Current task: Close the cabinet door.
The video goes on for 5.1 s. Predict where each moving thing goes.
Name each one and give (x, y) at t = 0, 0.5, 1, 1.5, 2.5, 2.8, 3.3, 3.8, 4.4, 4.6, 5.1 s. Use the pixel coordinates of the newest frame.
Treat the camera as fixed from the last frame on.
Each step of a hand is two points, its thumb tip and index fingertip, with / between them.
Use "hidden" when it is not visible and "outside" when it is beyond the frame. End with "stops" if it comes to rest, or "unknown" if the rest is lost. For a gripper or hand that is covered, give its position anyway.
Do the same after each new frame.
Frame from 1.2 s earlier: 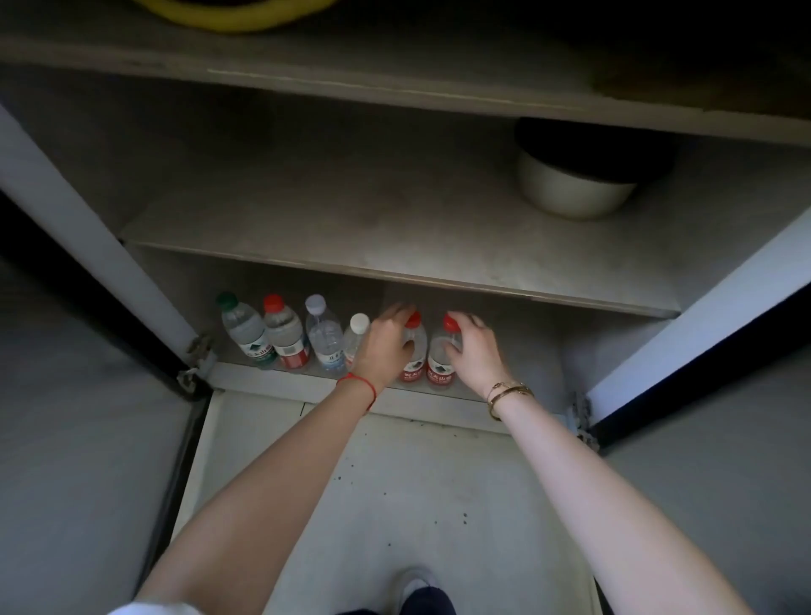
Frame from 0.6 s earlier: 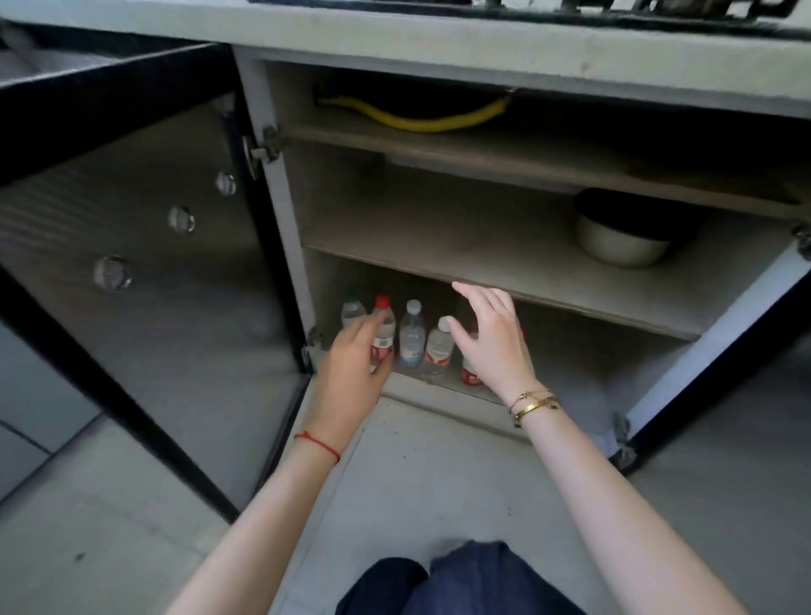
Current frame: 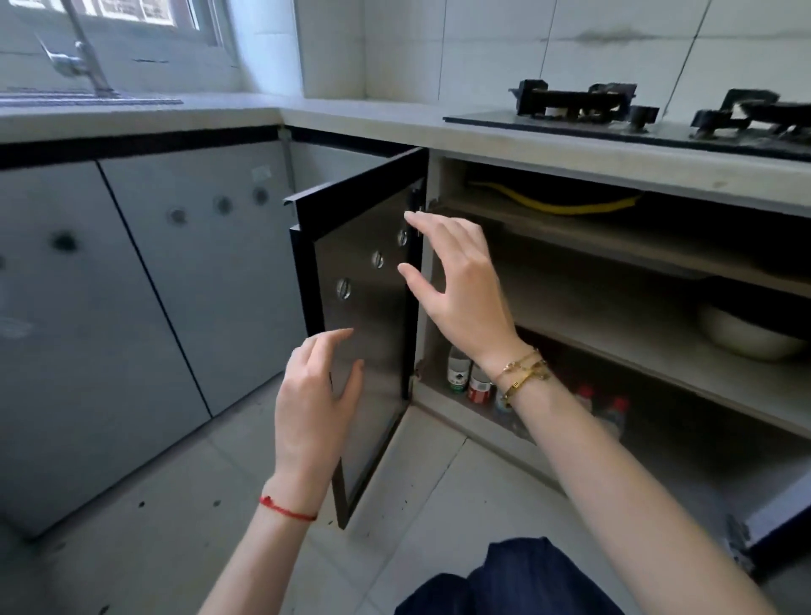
grey cabinet door with three round vents: (367, 330) (363, 347) (397, 349) (470, 337) (499, 310) (492, 309) (484, 315) stops
left hand: (355, 364)/(348, 333) (341, 370)/(299, 317) (393, 374)/(384, 336) (546, 372)/(538, 317) (601, 335)/(607, 277) (600, 336)/(607, 279) (648, 354)/(663, 302) outside unknown
right hand: (405, 262)/(413, 215) (301, 263)/(297, 199) (392, 267)/(398, 214) (566, 272)/(604, 220) (637, 248)/(671, 193) (636, 251)/(673, 195) (716, 327)/(781, 271) outside unknown

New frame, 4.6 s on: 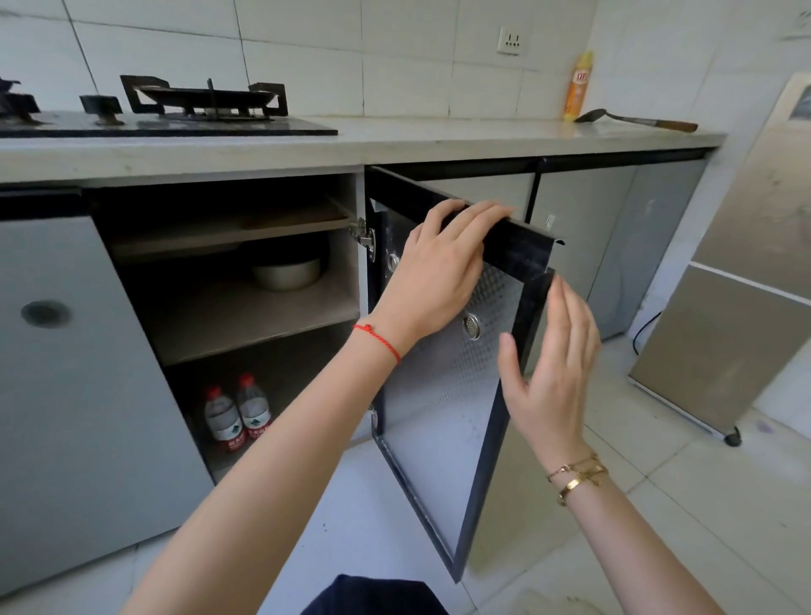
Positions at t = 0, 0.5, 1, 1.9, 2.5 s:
grey cabinet door with three round vents: (446, 374) (381, 375) (315, 370) (311, 328) (310, 326)
left hand: (472, 246)/(501, 207) (349, 262)/(370, 214) (191, 373)/(167, 319) (140, 328)/(100, 275) (133, 323)/(89, 274)
right hand: (512, 329)/(557, 282) (384, 357)/(400, 296) (203, 344)/(191, 279) (113, 258)/(110, 194) (107, 250)/(107, 188)

